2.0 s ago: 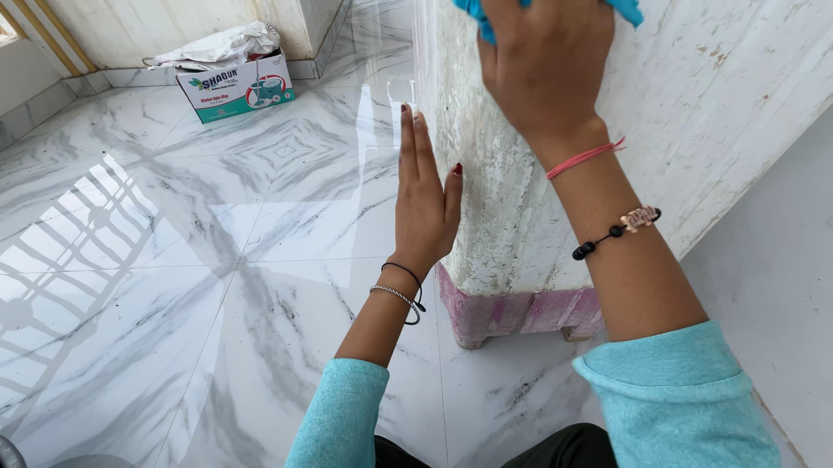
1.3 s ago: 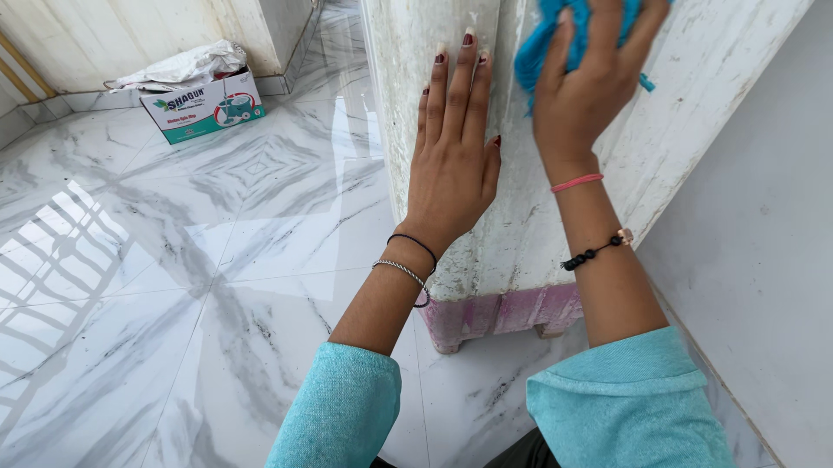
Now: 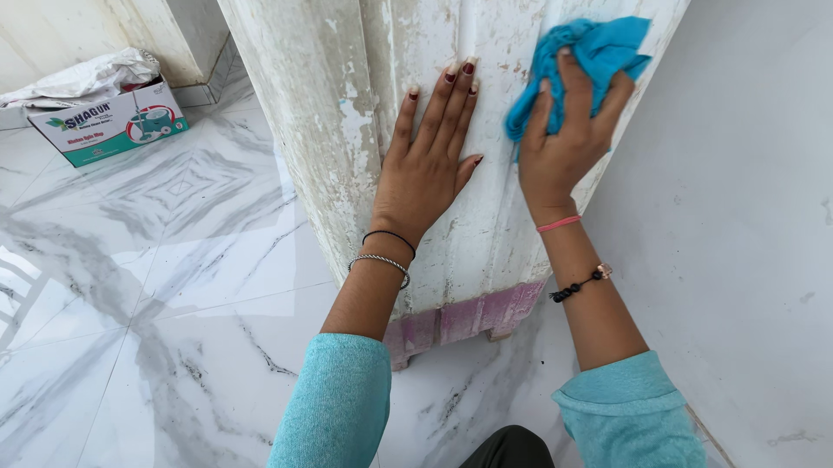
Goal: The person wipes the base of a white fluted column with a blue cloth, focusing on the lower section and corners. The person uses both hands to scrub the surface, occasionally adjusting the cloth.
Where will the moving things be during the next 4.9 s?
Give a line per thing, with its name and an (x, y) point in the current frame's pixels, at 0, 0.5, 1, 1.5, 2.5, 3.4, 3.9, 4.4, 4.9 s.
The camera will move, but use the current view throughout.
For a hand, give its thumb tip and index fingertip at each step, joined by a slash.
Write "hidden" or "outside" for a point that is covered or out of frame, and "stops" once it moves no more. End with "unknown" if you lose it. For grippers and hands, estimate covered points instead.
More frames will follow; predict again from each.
blue cleaning cloth: (579, 68) (603, 78) (566, 82) (374, 131) (365, 202) (404, 217) (521, 169) (599, 179) (598, 194)
left hand: (484, 154)/(474, 82) (413, 179)/(401, 117) (390, 234)/(350, 148) (368, 256)/(326, 181) (305, 280)/(287, 236) (426, 280)/(393, 229) (467, 240)/(441, 191) (510, 246)/(500, 198) (514, 265)/(501, 213)
right hand: (548, 86)/(563, 57) (581, 77)/(605, 50) (544, 88)/(559, 56) (358, 170)/(334, 143) (339, 225)/(333, 202) (401, 248)/(389, 235) (488, 198)/(500, 174) (579, 192)/(601, 166) (580, 206)/(605, 183)

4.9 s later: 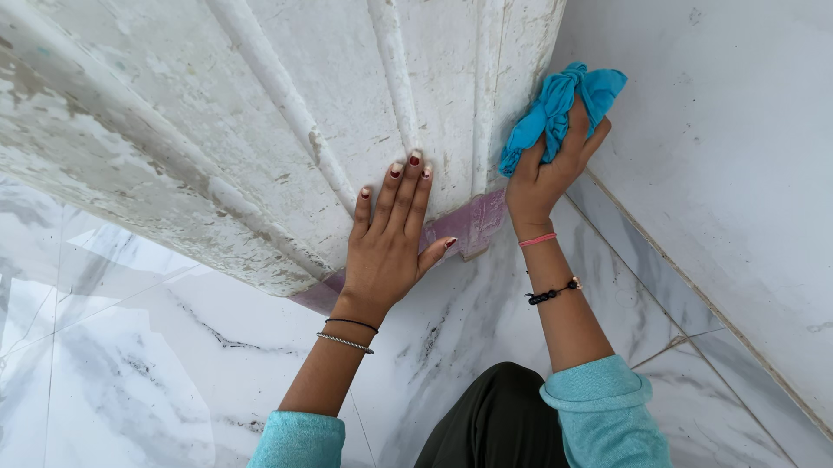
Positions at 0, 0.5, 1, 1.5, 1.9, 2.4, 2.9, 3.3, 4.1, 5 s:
blue cleaning cloth: (562, 110) (547, 147) (469, 189) (316, 269) (391, 211) (225, 245) (260, 282) (320, 293) (383, 265) (390, 254)
left hand: (456, 238)/(423, 170) (436, 259)/(403, 193) (383, 298)/(345, 232) (315, 329)/(272, 288) (289, 328)/(243, 289) (284, 334)/(230, 295) (251, 330)/(197, 304) (267, 327)/(241, 304) (347, 309)/(323, 270) (375, 305)/(356, 267)
right hand: (538, 133)/(570, 92) (528, 159)/(557, 131) (440, 214)/(452, 185) (300, 299)/(281, 283) (369, 225)/(398, 201) (220, 281)/(177, 282) (263, 307)/(230, 309) (323, 310)/(304, 313) (370, 279)/(359, 266) (372, 266)/(364, 252)

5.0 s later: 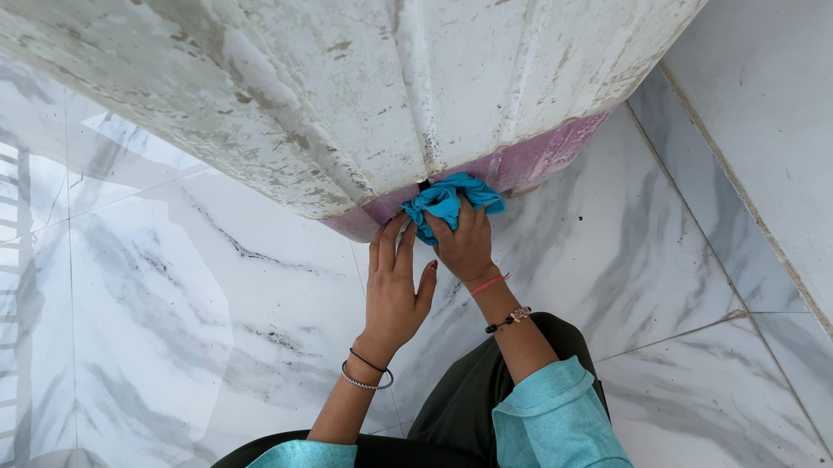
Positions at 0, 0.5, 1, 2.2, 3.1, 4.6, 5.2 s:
blue cleaning cloth: (450, 202) (532, 164) (631, 141) (613, 158) (557, 192) (439, 236) (375, 249)
left hand: (430, 265)/(411, 220) (462, 258)/(446, 206) (529, 255)/(529, 202) (542, 254)/(543, 202) (510, 268)/(506, 213) (370, 287)/(350, 258) (336, 272)/(340, 258)
right hand: (426, 213)/(420, 198) (503, 193)/(528, 160) (605, 148)/(647, 123) (593, 170)/(645, 142) (559, 190)/(581, 175) (424, 243)/(442, 217) (379, 248)/(391, 233)

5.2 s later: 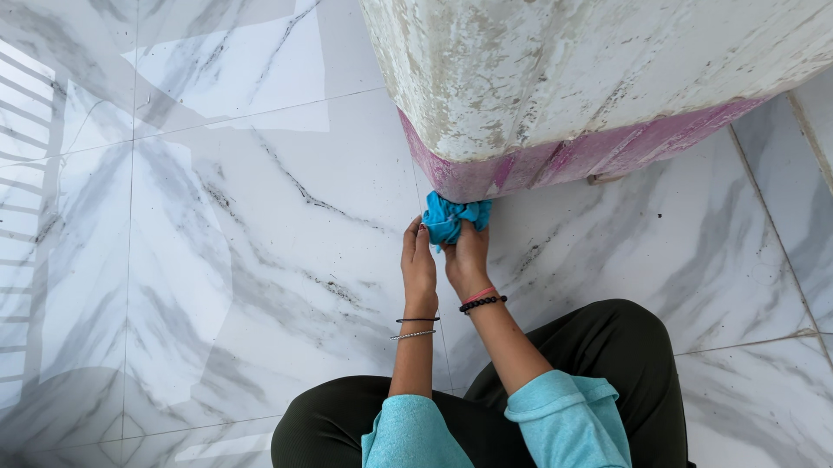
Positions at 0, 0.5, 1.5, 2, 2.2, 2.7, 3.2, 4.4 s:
blue cleaning cloth: (456, 216) (557, 203) (610, 184) (490, 219) (546, 207) (445, 221) (454, 225) (457, 210)
left hand: (424, 230)/(422, 219) (525, 238)/(509, 211) (546, 229)/(519, 200) (476, 232)/(465, 217) (464, 233)/(454, 218) (416, 244)/(416, 234) (437, 238)/(428, 223) (416, 198)/(412, 206)
right hand: (463, 215)/(471, 203) (556, 202)/(582, 188) (602, 185)/(629, 175) (488, 222)/(501, 210) (547, 208)/(561, 201) (435, 219)/(462, 209) (444, 226)/(472, 211) (480, 209)/(479, 204)

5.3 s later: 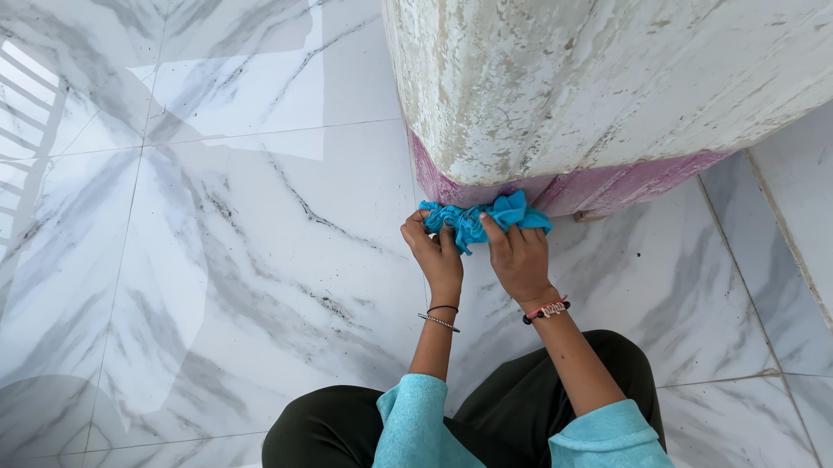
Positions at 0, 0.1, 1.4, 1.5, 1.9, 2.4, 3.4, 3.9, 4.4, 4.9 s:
blue cleaning cloth: (482, 218) (498, 207) (513, 137) (507, 173) (549, 166) (494, 193) (545, 156) (528, 158) (484, 206) (474, 195)
left hand: (446, 222)/(431, 209) (452, 208)/(434, 196) (465, 181)/(438, 128) (465, 196)/(448, 156) (486, 204)/(479, 154) (447, 210)/(446, 162) (487, 204)/(484, 154) (462, 192)/(468, 166) (440, 226)/(439, 171) (448, 228)/(441, 181)
right hand: (491, 228)/(484, 208) (503, 216)/(508, 198) (509, 161)/(505, 138) (509, 184)/(501, 169) (555, 183)/(551, 161) (505, 213)/(491, 196) (564, 173)/(555, 140) (560, 176)/(541, 145) (480, 240)/(499, 205) (461, 223)/(466, 191)

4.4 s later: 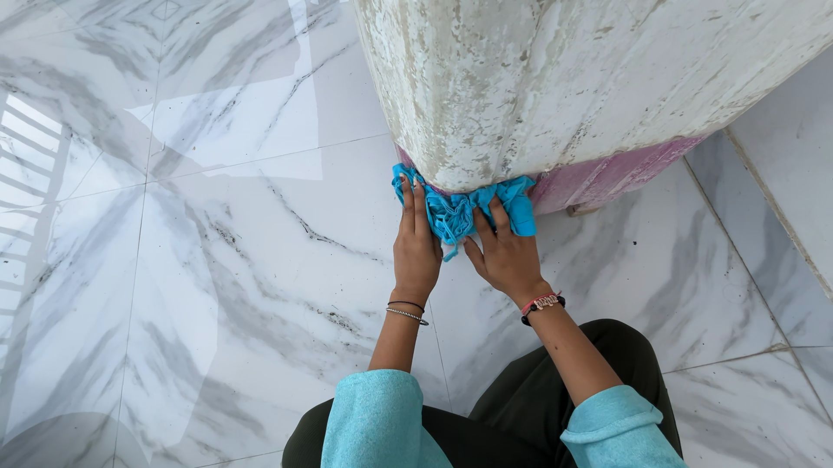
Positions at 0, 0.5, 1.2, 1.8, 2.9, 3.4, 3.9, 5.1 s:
blue cleaning cloth: (462, 208) (453, 200) (446, 205) (453, 199) (481, 282) (460, 299) (462, 308) (477, 284)
left hand: (426, 231)/(418, 182) (433, 232)/(420, 191) (417, 201)/(397, 161) (421, 195)/(406, 159) (469, 283)/(454, 252) (413, 259)/(428, 261) (406, 259)/(360, 255) (449, 282)/(432, 257)
right hand: (463, 239)/(476, 206) (445, 226)/(445, 197) (455, 227)/(465, 198) (462, 216)/(489, 187) (508, 272)/(508, 248) (503, 315)/(501, 258) (520, 285)/(508, 268) (506, 277)/(516, 252)

